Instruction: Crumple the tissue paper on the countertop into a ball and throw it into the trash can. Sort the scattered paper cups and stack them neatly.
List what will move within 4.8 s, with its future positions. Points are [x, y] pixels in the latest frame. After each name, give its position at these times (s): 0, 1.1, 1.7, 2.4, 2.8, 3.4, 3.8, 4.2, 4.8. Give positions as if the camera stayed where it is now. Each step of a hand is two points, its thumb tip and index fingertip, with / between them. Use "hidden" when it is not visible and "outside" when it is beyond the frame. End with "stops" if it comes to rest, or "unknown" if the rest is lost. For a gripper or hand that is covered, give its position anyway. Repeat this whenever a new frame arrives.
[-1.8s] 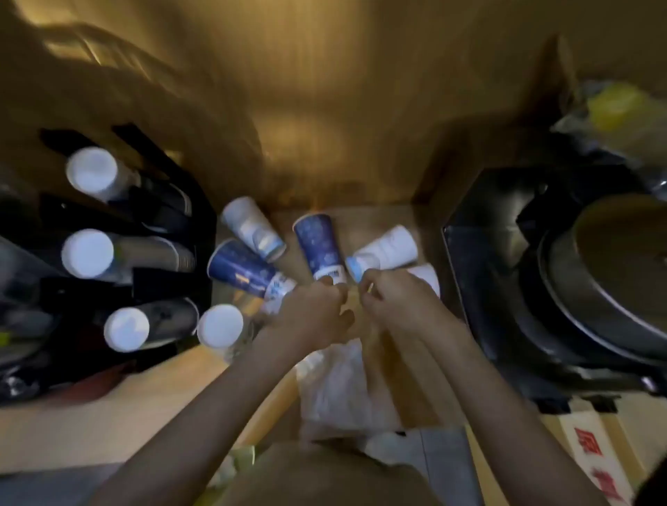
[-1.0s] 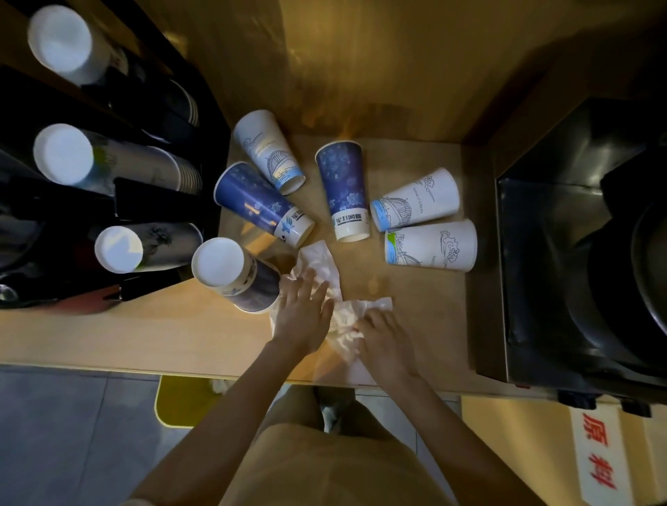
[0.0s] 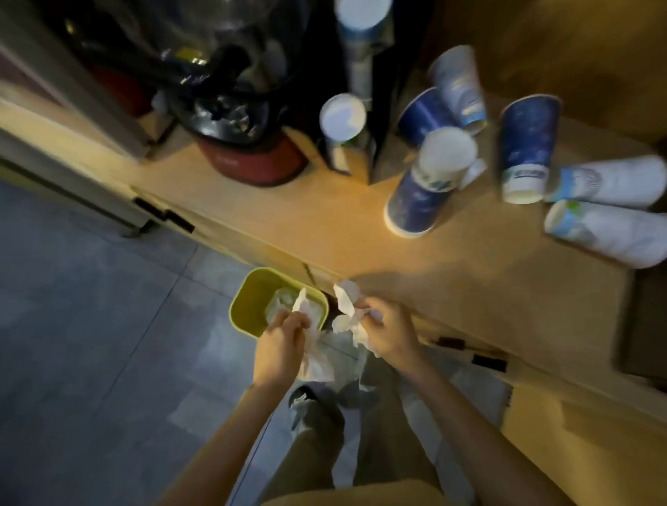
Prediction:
white tissue paper: [312, 339] [280, 324] [279, 316] hidden hidden hidden hidden hidden hidden
white tissue paper: [350, 313] [304, 323] [288, 309] hidden hidden hidden hidden hidden hidden
white paper cup with green and blue band: [608, 233] [608, 233] [608, 233] [608, 233] [608, 233] [608, 233] [601, 229] [603, 234] [616, 252]
white paper cup with blue band: [610, 182] [610, 182] [610, 182] [610, 182] [610, 182] [610, 182] [627, 180] [607, 191] [606, 209]
left hand: [296, 330]/[306, 324] [286, 333]/[289, 330] [279, 342]/[280, 337] [447, 232]/[432, 242] [622, 169]/[621, 163] [582, 165]/[564, 157] [608, 180]/[607, 148] [592, 201]/[590, 168] [600, 236]/[597, 191]
right hand: [363, 314]/[352, 310] [310, 327]/[312, 324] [309, 325]/[305, 318] [468, 223]/[454, 237] [644, 200]/[633, 197] [635, 221]/[616, 239] [653, 209]/[605, 235] [649, 214]/[622, 231] outside/[641, 238]

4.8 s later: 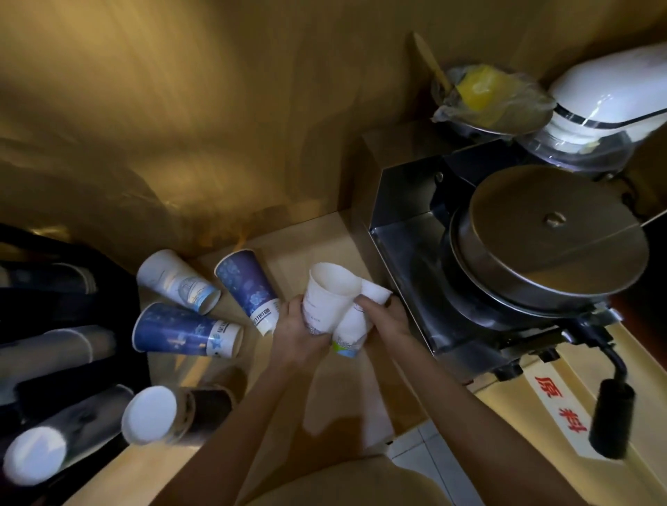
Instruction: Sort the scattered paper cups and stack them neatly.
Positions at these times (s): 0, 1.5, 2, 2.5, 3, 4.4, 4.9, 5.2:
white paper cup with green and blue band: [360, 316] [285, 361] [259, 347] [247, 323] [250, 326] hidden hidden hidden
white paper cup with blue band: [328, 298] [290, 385] [263, 374] [252, 348] [252, 347] [254, 348] [275, 345] [315, 320]
white paper cup with blue band: [178, 282] [178, 282] [178, 282] [178, 282] [173, 279] [247, 298] [276, 319] [317, 297]
left hand: [332, 333]/[308, 301] [312, 383]/[279, 353] [288, 369]/[237, 338] [276, 336]/[226, 314] [276, 340]/[228, 314] [279, 344]/[237, 315] [295, 345]/[254, 315] [341, 327]/[300, 288]
right hand: [348, 295]/[363, 296] [281, 401]/[290, 333] [266, 306]/[268, 296] [187, 279]/[196, 269] [185, 306]/[199, 275] [252, 360]/[257, 297] [268, 355]/[283, 293] [311, 327]/[328, 270]

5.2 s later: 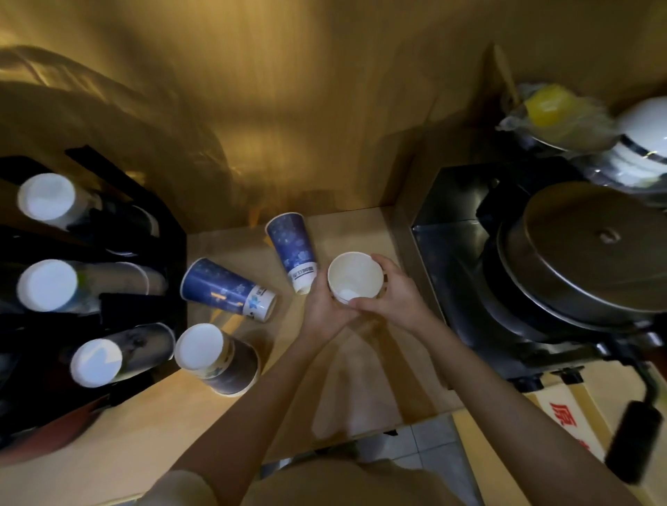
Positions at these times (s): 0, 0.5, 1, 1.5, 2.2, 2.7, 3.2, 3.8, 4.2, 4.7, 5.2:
white paper cup with blue band: [352, 296] [391, 283] stops
white paper cup with blue band: [355, 278] [396, 266] stops
blue snowflake paper cup: [226, 290] [226, 290] [226, 290] [209, 280] [243, 266] [298, 279] [314, 300] [309, 311] [308, 314] [313, 304] [313, 304]
blue snowflake paper cup: [293, 250] [293, 250] [293, 250] [293, 246] [305, 239] [339, 208] [341, 223] [314, 282] [312, 281] [311, 293] [311, 293]
left hand: [375, 308]/[341, 266] [401, 299]/[378, 252] [313, 258]/[308, 254] [246, 266]/[202, 281] [272, 268]/[215, 278] [319, 306]/[277, 276] [328, 323]/[295, 286] [325, 320]/[294, 288] [320, 324]/[291, 296] [282, 381]/[283, 370] [205, 386]/[207, 382]
right hand: [348, 302]/[370, 255] [387, 289]/[408, 251] [346, 237]/[357, 213] [283, 245]/[302, 240] [292, 253]/[314, 245] [324, 232]/[351, 201] [323, 269]/[353, 217] [311, 312]/[327, 252] [311, 314]/[326, 257] [222, 350]/[198, 277] [204, 363]/[185, 310]

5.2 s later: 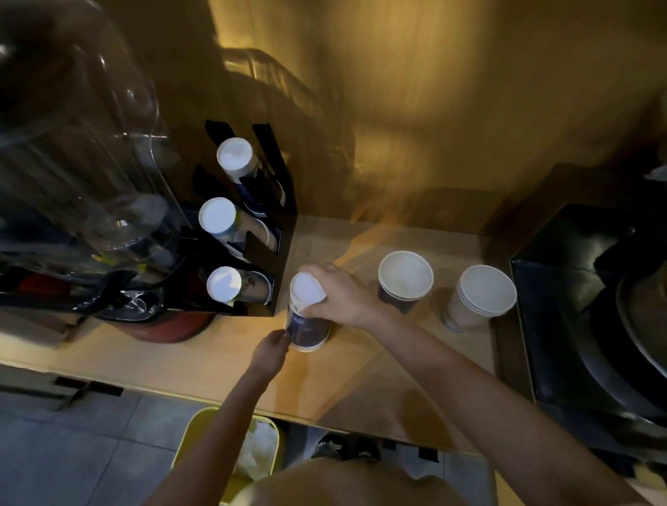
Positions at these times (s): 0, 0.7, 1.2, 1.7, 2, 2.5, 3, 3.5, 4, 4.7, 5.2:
blue snowflake paper cup: [307, 312] [372, 245] [404, 234] [430, 215] [400, 225] [383, 268] [379, 289] [408, 299] [401, 321] [409, 328] [409, 333]
white paper cup with blue band: hidden hidden [320, 184] [418, 138] [409, 142] [466, 168] [524, 184] [561, 206] [593, 239] [540, 262] [540, 262]
white paper cup with blue band: hidden hidden hidden hidden hidden hidden hidden [454, 241] [440, 258] [447, 270] [455, 272]
left hand: [288, 335]/[288, 335] [319, 247]/[313, 235] [363, 217]/[357, 189] [431, 198]/[357, 147] [419, 204]/[367, 164] [439, 250]/[420, 182] [441, 277]/[422, 209] [451, 283]/[440, 218] [443, 288]/[424, 239] [455, 304]/[426, 256] [464, 320]/[444, 263]
right hand: [302, 310]/[298, 264] [410, 227]/[422, 207] [451, 247]/[441, 244] [467, 240]/[445, 232] [430, 257]/[418, 252] [407, 212]/[431, 160] [491, 186]/[489, 162] [558, 241]/[518, 231] [526, 256]/[566, 210] [476, 250]/[495, 232] [441, 277]/[454, 245]

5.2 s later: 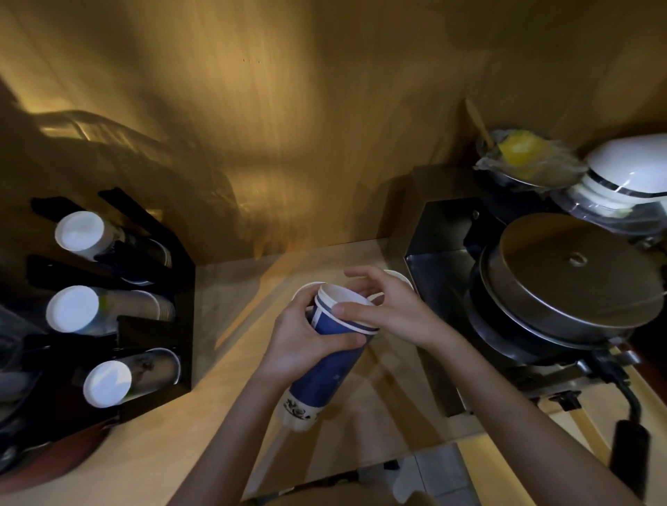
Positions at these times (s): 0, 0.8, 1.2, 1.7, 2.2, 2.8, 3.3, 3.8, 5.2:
blue snowflake paper cup: [325, 365] [324, 354] [320, 362] [291, 374] [302, 363] [311, 369] [302, 376] [307, 387] [316, 321]
white paper cup with blue band: [344, 297] [341, 281] [339, 284] [367, 292] [409, 244] [381, 292] [388, 288] stops
blue snowflake paper cup: hidden hidden hidden hidden [315, 301] [322, 308] [317, 308] [332, 292] [316, 301]
left hand: [364, 340]/[336, 289] [372, 325]/[339, 272] [370, 327]/[347, 289] [341, 347]/[336, 295] [331, 327]/[306, 285] [332, 331]/[311, 288] [334, 337]/[311, 291] [327, 331]/[323, 305] [336, 341]/[305, 279]
right hand: [333, 306]/[341, 269] [340, 288]/[345, 260] [345, 289]/[343, 271] [384, 280]/[369, 241] [403, 244]/[434, 186] [368, 306]/[390, 264] [307, 320]/[317, 276] [327, 282]/[327, 258] [296, 324]/[326, 272]

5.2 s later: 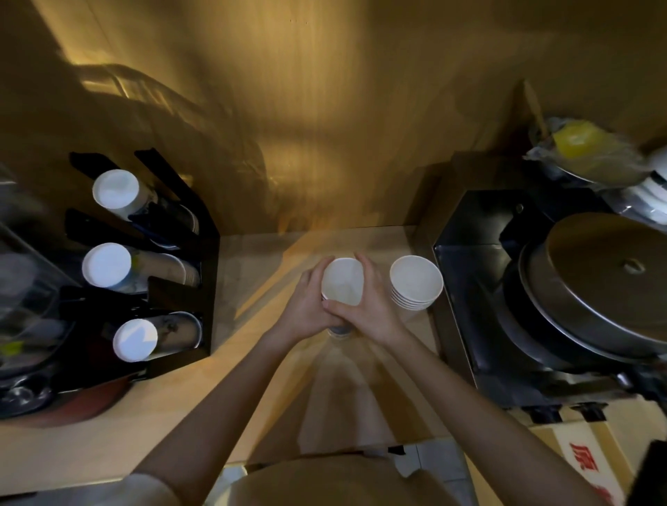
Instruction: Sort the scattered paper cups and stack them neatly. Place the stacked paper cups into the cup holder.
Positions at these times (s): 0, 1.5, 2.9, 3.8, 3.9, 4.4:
blue snowflake paper cup: [340, 327] [53, 73] [106, 180] hidden hidden hidden
left hand: [359, 324]/[333, 259] [55, 177]/[10, 124] [129, 181]/[90, 151] [374, 252]/[377, 243] [392, 277]/[396, 245] [415, 315]/[418, 256]
right hand: [321, 303]/[355, 254] [66, 182]/[82, 112] [118, 210]/[132, 174] [439, 275]/[440, 280] [439, 308]/[437, 309] [417, 327]/[407, 327]

